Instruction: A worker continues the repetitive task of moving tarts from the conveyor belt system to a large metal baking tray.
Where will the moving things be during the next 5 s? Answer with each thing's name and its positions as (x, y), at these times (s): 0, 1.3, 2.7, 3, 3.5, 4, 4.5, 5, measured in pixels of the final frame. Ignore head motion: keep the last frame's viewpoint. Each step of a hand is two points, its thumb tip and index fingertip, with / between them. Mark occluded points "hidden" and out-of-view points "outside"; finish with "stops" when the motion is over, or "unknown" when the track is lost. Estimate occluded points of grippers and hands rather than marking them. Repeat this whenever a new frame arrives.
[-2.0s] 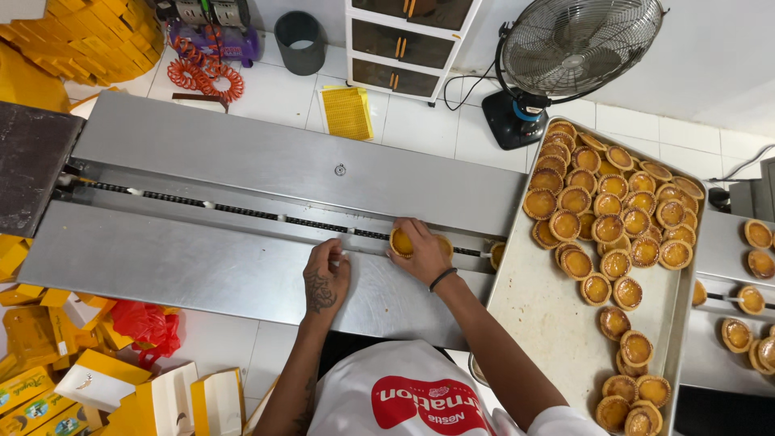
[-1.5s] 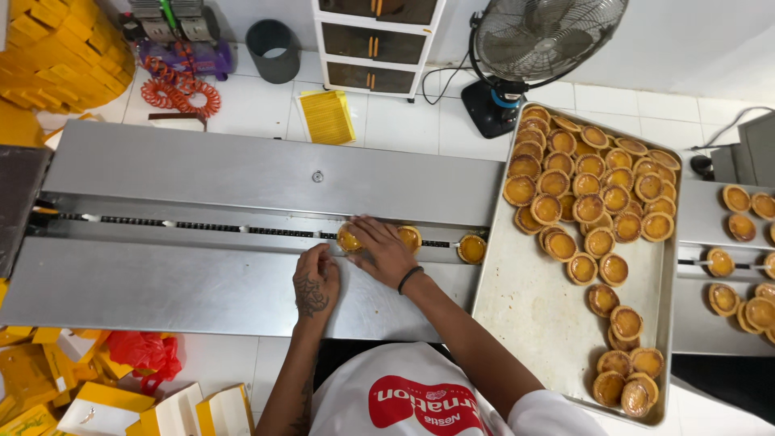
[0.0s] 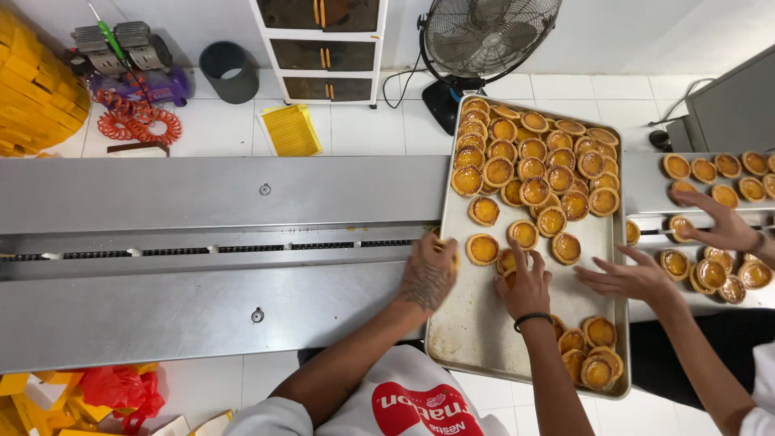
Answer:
small stack of egg tarts: (510, 269) (373, 240) hidden hidden hidden hidden hidden hidden
stack of egg tarts: hidden hidden (546, 351) (548, 350) (585, 327) (554, 340) (478, 300) (356, 265)
stack of egg tarts: hidden hidden (499, 290) (479, 248) (478, 215) (534, 231) (403, 274) (256, 259)
left hand: (461, 271)/(454, 255) (324, 274)/(319, 257) (488, 315)/(504, 287) (472, 271)/(483, 243) (484, 261)/(487, 234) (538, 247)/(548, 229) (414, 275)/(412, 260) (268, 279)/(257, 253)
right hand: (500, 288)/(516, 251) (359, 268)/(354, 240) (530, 383)/(543, 339) (538, 373)/(551, 342) (590, 352)/(585, 325) (552, 362)/(558, 334) (480, 322)/(483, 290) (347, 284)/(352, 255)

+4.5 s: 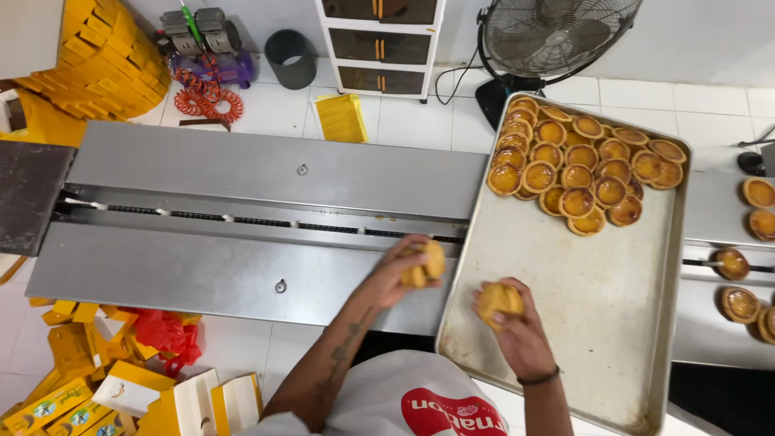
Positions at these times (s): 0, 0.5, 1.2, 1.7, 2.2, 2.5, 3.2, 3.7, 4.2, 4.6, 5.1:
stack of egg tarts: (496, 302) (380, 249) (361, 279) (379, 286) (401, 303) (405, 295) (324, 275) (246, 226) (232, 227) hidden hidden
stack of egg tarts: (423, 264) (289, 231) (271, 224) (213, 209) hidden hidden hidden hidden hidden hidden hidden
small stack of egg tarts: hidden hidden hidden hidden hidden hidden hidden hidden hidden (524, 184) (541, 255)
left hand: (433, 266)/(435, 251) (297, 250)/(290, 225) (291, 231)/(270, 215) (220, 203)/(205, 209) (243, 208)/(215, 201) (351, 293)/(353, 265) (240, 267)/(231, 249) (204, 271)/(201, 254) (201, 269)/(199, 255) (287, 229)/(286, 214) (515, 213)/(526, 165)
right hand: (496, 324)/(503, 293) (370, 267)/(378, 239) (348, 293)/(362, 270) (354, 295)/(381, 277) (394, 326)/(405, 297) (405, 321)/(405, 286) (318, 293)/(320, 262) (238, 243)/(240, 216) (244, 243)/(220, 215) (486, 199)/(509, 176) (528, 272)/(541, 246)

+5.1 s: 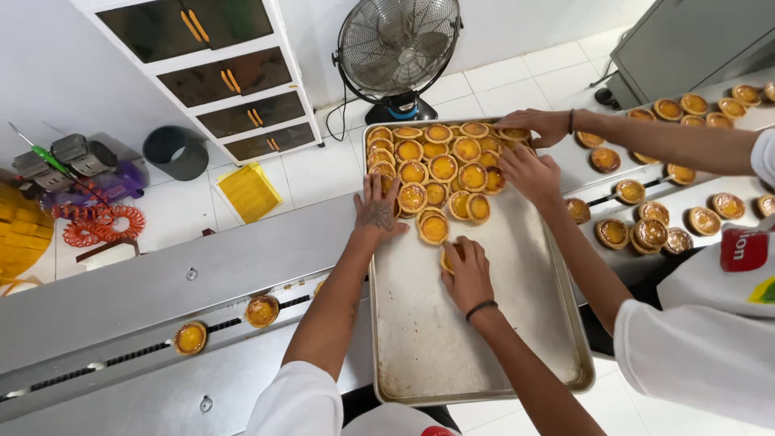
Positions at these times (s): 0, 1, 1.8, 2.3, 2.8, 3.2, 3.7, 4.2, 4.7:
small stack of egg tarts: (449, 258) (248, 326) (69, 388) hidden hidden hidden hidden hidden hidden
small stack of egg tarts: (385, 191) (177, 354) hidden hidden hidden hidden hidden hidden hidden
small stack of egg tarts: hidden hidden hidden hidden (414, 269) (438, 253) (387, 265) (205, 344) (83, 377)
stack of egg tarts: hidden hidden hidden hidden (454, 314) (447, 331) (460, 300) (265, 318) (253, 350)
left hand: (408, 233)/(400, 188) (194, 361)/(176, 349) outside (282, 323)/(279, 307) (425, 323)/(431, 264) (443, 273)/(449, 242) (403, 293)/(390, 267) (232, 346)/(199, 340) (113, 365)/(58, 371)
right hand: (447, 277)/(447, 250) (260, 336)/(248, 317) (116, 388)/(69, 366) (413, 216)/(425, 185) (455, 349)/(453, 299) (449, 358)/(449, 315) (458, 323)/(454, 297) (268, 338)/(265, 312) (251, 355)/(250, 340)

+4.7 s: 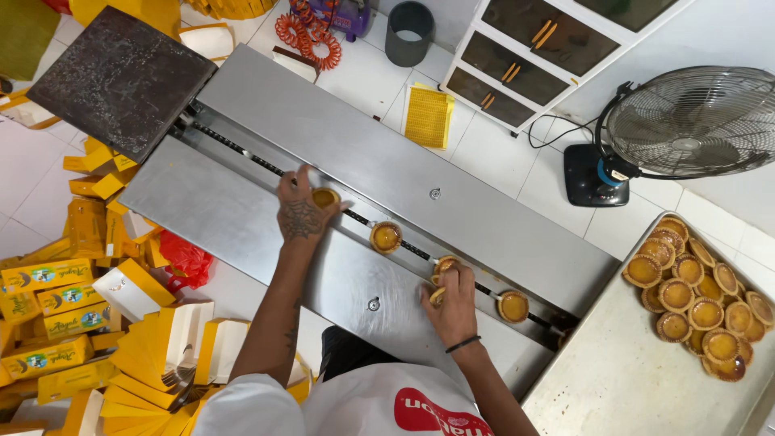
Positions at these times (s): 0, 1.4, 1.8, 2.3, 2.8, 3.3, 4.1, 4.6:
stack of egg tarts: (438, 294) (418, 255) (424, 241) hidden hidden hidden hidden hidden
small stack of egg tarts: hidden hidden hidden (669, 346) (672, 386) (629, 324) (491, 281) hidden
egg tart: hidden hidden hidden (643, 320) (602, 311) (546, 401) (464, 273) (515, 302)
left hand: (349, 212)/(310, 177) (408, 249)/(409, 248) (408, 248)/(408, 245) (554, 274)/(563, 263) (598, 388)/(650, 346) (559, 427)/(567, 421) (460, 289)/(454, 269) (453, 277)/(455, 260)
right hand: (430, 294)/(446, 287) (487, 328)/(504, 306) (536, 314)/(550, 297) (625, 356)/(670, 337) (648, 388)/(675, 381) (602, 334)/(622, 317) (473, 300)/(490, 269) (515, 357)/(533, 331)

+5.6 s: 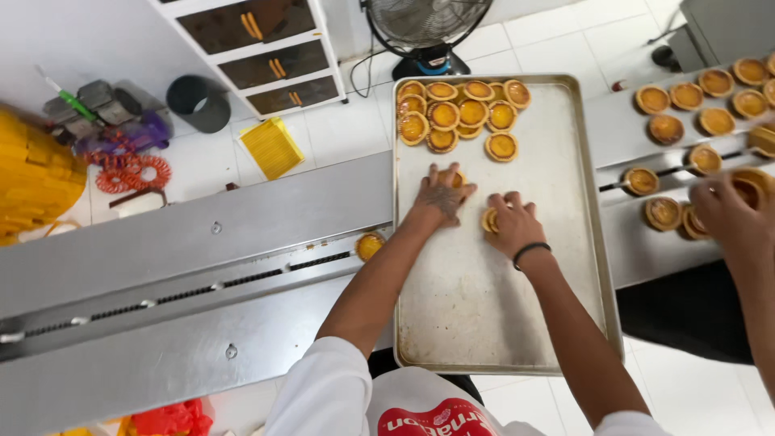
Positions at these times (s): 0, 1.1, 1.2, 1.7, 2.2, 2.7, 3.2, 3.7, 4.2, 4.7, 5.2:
stack of egg tarts: (490, 220) (364, 247) (351, 252) (317, 256) (284, 260) (359, 247) hidden hidden hidden hidden hidden
small stack of egg tarts: (454, 180) (359, 249) (351, 251) hidden hidden hidden hidden hidden hidden hidden hidden
stack of egg tarts: (501, 147) (501, 147) (501, 147) (501, 147) (501, 147) (508, 150) (516, 176) (522, 191) (494, 140) (484, 186) (469, 302)
small stack of egg tarts: hidden hidden hidden hidden hidden hidden hidden (444, 158) (458, 260) (456, 254) (429, 277)
left hand: (449, 229)/(481, 191) (360, 268)/(356, 249) (351, 269)/(352, 254) (260, 296)/(261, 281) (260, 295)/(261, 280) (366, 254)/(359, 260) (399, 198)/(392, 185) (466, 213)/(475, 177) (459, 310)/(473, 283) (448, 288)/(471, 265) (428, 275)/(433, 264)
right hand: (487, 247)/(493, 212) (368, 265)/(379, 235) (360, 270)/(368, 240) (326, 281)/(329, 246) (284, 275)/(280, 237) (479, 185)/(494, 159) (506, 198)/(513, 164) (509, 215)/(517, 179) (483, 162)/(480, 128) (475, 203)/(469, 183) (466, 332)/(474, 291)

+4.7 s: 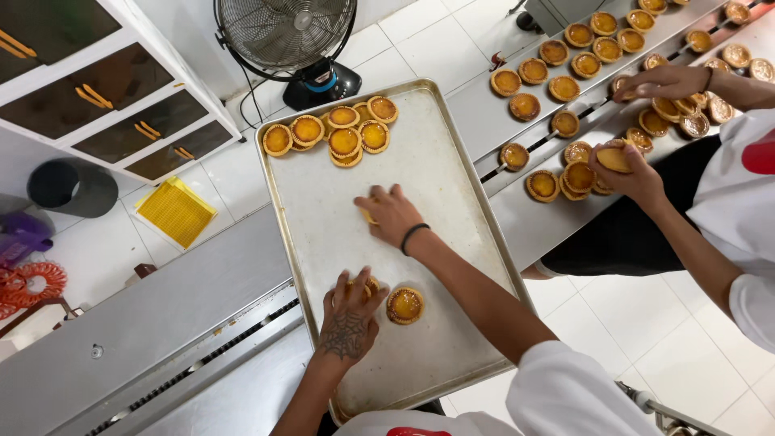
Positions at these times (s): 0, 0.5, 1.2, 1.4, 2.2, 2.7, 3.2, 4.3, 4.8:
stack of egg tarts: (369, 214) (389, 338) outside outside outside (122, 429) hidden hidden hidden
small stack of egg tarts: (368, 288) (344, 328) (135, 412) (118, 423) hidden hidden hidden hidden hidden
egg tart: hidden hidden hidden (215, 430) (217, 426) outside (103, 434) hidden hidden
egg tart: hidden hidden hidden hidden hidden hidden (317, 205) (398, 143) (404, 250)
small stack of egg tarts: hidden hidden hidden hidden (293, 138) (293, 138) (293, 138) (293, 138) (376, 191)
left hand: (371, 326)/(385, 295) (340, 329)/(345, 312) (158, 412)/(143, 393) outside/(176, 407) outside/(252, 418) outside outside/(203, 434) (296, 233)/(291, 208) (387, 214)/(378, 180)
right hand: (370, 231)/(358, 213) (404, 360)/(400, 317) outside/(247, 405) (247, 427)/(265, 396) (263, 418)/(263, 376) (179, 415)/(159, 389) outside/(249, 405) (404, 160)/(399, 137) (435, 261)/(444, 224)

